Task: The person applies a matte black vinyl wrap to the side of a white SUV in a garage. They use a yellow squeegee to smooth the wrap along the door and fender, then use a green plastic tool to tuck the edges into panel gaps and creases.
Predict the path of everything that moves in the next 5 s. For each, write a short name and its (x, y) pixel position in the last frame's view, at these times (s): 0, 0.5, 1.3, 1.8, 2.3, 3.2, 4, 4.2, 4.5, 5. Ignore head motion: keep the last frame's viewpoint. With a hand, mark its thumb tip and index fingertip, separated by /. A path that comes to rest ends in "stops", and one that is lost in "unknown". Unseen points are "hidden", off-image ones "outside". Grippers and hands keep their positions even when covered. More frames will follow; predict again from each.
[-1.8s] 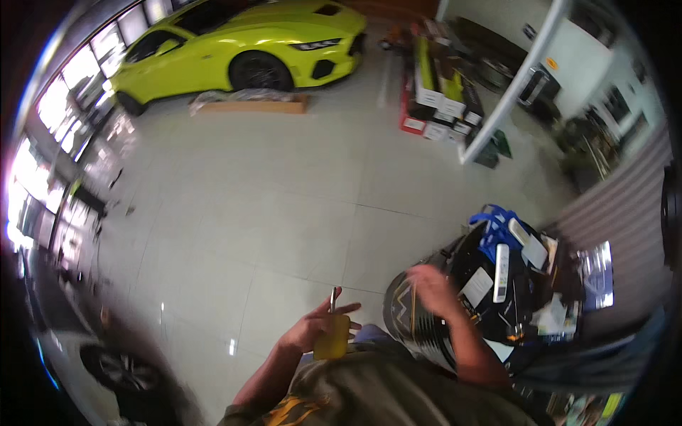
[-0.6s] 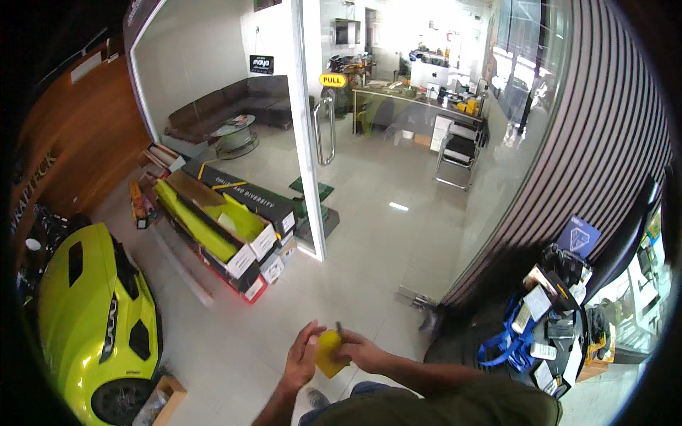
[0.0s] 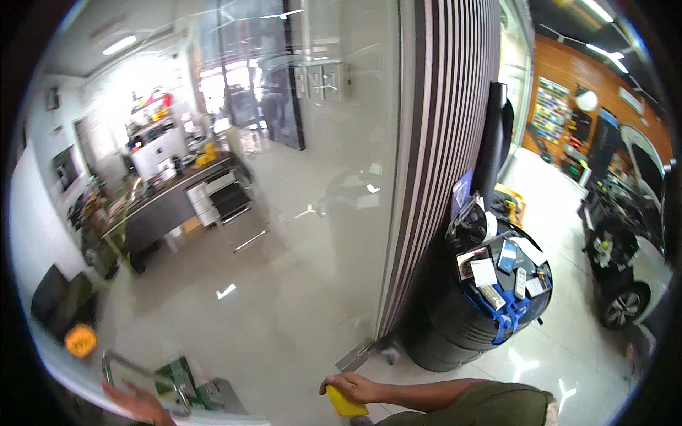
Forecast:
yellow squeegee: (345, 402) (234, 347) (187, 249) (163, 273) hidden hidden (153, 269) (153, 271) (164, 252) (215, 287)
glass door with metal handle: (234, 245) (225, 206) (281, 187) (236, 261) (200, 254) (188, 210) (150, 263) (191, 252) (243, 152) (300, 172)
left hand: (120, 379)/(102, 377) (128, 290)/(118, 284) (191, 219)/(188, 199) (200, 140)/(209, 132) (313, 106)/(317, 82) (344, 105)/(352, 85) (255, 261)/(271, 264) (200, 274)/(220, 290) (213, 284)/(225, 285) (254, 330)/(269, 329)
right hand: (327, 378)/(324, 395) (222, 324)/(215, 324) (193, 234)/(199, 225) (176, 260)/(183, 264) (169, 288)/(177, 293) (162, 284)/(165, 292) (164, 263)/(171, 274) (167, 258)/(175, 269) (172, 235)/(184, 243) (220, 265)/(229, 268)

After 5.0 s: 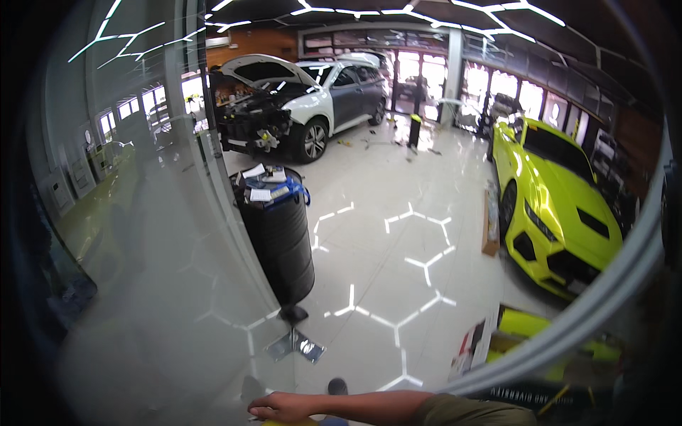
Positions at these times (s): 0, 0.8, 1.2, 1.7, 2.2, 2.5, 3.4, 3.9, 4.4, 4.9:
yellow squeegee: (290, 422) (396, 241) (375, 207) hidden hidden hidden hidden hidden hidden hidden
slim metal utility knife: hidden (401, 229) (408, 194) (427, 198) (409, 140) (395, 140) (400, 135) (402, 108) stops
left hand: (316, 403)/(307, 394) (357, 269)/(352, 272) (381, 207)/(376, 208) (369, 199)/(369, 208) (378, 163)/(378, 168) (370, 151)/(371, 154) (371, 127)/(368, 131) (372, 122)/(371, 124) (374, 119)/(372, 121) (380, 114)/(379, 115)
right hand: (256, 413)/(253, 411) (396, 229)/(393, 237) (409, 196)/(408, 199) (426, 198)/(427, 199) (410, 142)/(409, 142) (398, 139)/(397, 140) (400, 134)/(401, 136) (402, 109)/(402, 109) (397, 77)/(397, 77) (403, 107)/(403, 109)

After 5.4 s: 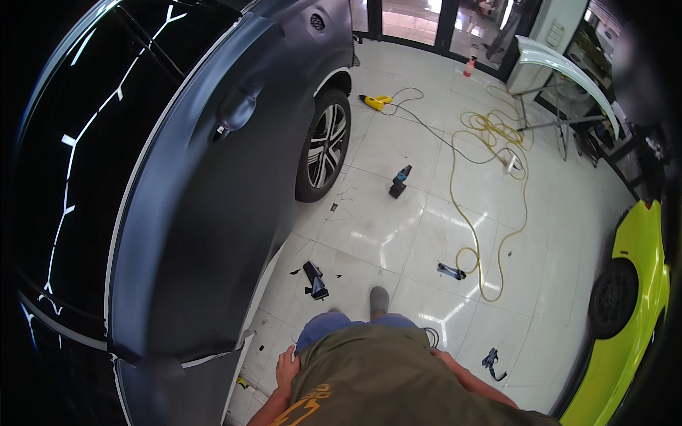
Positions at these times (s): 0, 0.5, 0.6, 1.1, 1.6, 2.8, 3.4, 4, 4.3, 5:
yellow squeegee: hidden (277, 337) (270, 324) (309, 283) (316, 257) (309, 181) (312, 107) (301, 93) (308, 83) (301, 97)
slim metal utility knife: (429, 345) (435, 310) (443, 314) hidden hidden hidden hidden hidden hidden hidden
left hand: (303, 362)/(300, 352) (267, 341)/(268, 341) (261, 328)/(263, 329) (295, 294)/(298, 293) (303, 267)/(310, 266) (303, 197)/(307, 196) (279, 192)/(281, 188) (268, 208)/(271, 203) (271, 215)/(273, 210) (275, 227)/(277, 221)
right hand: (420, 364)/(420, 353) (435, 320)/(435, 310) (441, 324)/(437, 317) (443, 332)/(432, 328) (430, 317)/(421, 312) (314, 176)/(310, 171) (312, 111)/(314, 102) (301, 99)/(302, 85) (308, 91)/(308, 79) (304, 95)/(303, 84)

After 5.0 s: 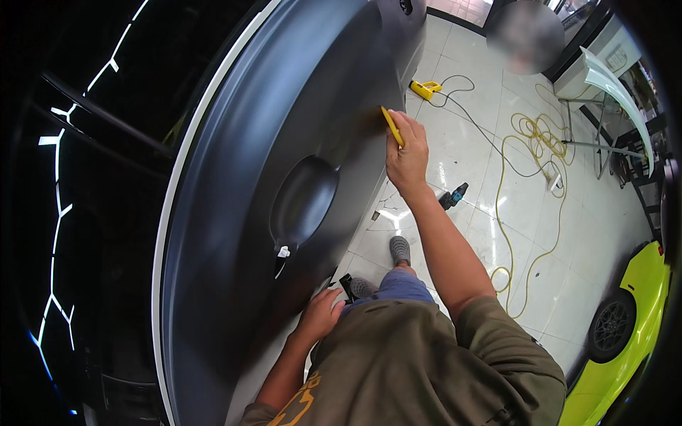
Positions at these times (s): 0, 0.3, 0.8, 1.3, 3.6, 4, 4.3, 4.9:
yellow squeegee: (392, 127) (412, 101) (397, 117) (397, 94) (390, 85) (380, 78) (399, 158) (456, 331)
left hand: (343, 304)/(341, 291) (341, 309)/(339, 296) (339, 311)/(336, 298) (348, 308)/(349, 295) (405, 22)/(408, 15) outside (414, 244)/(363, 179) (417, 365)/(423, 360)
right hand: (396, 122)/(396, 104) (404, 110)/(404, 94) (396, 112)/(395, 96) (398, 104)/(398, 86) (392, 101)/(392, 85) (384, 87)/(384, 65) (403, 162)/(388, 143) (429, 216)/(420, 212)

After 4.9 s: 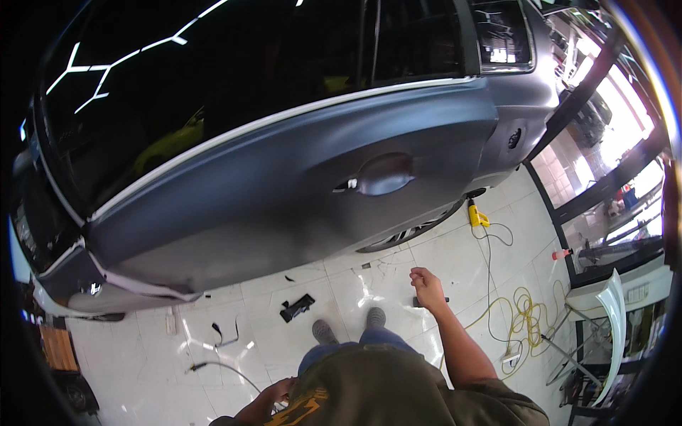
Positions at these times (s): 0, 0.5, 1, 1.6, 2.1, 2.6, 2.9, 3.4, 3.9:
yellow squeegee: (370, 361) (328, 421) hidden hidden hidden hidden hidden hidden hidden
SUV front door with matte black wrap: (91, 282) (91, 282) (91, 282) (95, 309) (99, 330) (81, 390) (84, 401) (90, 408) (97, 396)
left hand: (302, 380)/(307, 383) (320, 409)/(328, 409) outside outside outside outside outside outside outside/(134, 424)
right hand: (416, 277)/(412, 272) (388, 331)/(385, 325) (273, 302)/(274, 296) (119, 234)/(126, 226) (116, 281)/(119, 281) (123, 381)/(124, 373) (134, 408)/(133, 397) outside (150, 417)/(137, 410)

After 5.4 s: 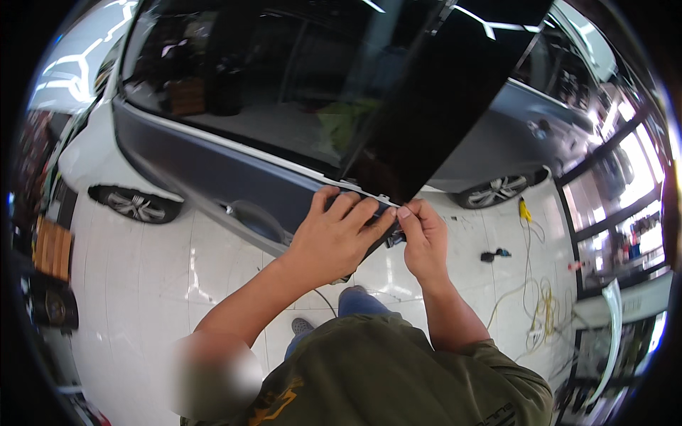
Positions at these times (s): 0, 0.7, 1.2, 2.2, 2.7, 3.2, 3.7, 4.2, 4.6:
yellow squeegee: hidden hidden hidden (194, 327) (268, 248) (328, 213) (349, 221) (348, 224) (362, 233)
SUV front door with matte black wrap: (245, 176) (251, 179) (215, 168) stops
left hand: (366, 232)/(387, 213) (267, 210)/(303, 187) (202, 321)/(203, 317) (183, 330)/(185, 326) (222, 233)/(227, 216) (237, 189)/(247, 171) stops
right hand: (401, 208)/(398, 218) (394, 256)/(397, 226) (359, 246)/(374, 207) (316, 336)/(321, 329) (276, 265)/(270, 238) (334, 230)/(334, 201) (349, 242)/(353, 209) (357, 247)/(363, 218) (369, 257)/(374, 227)

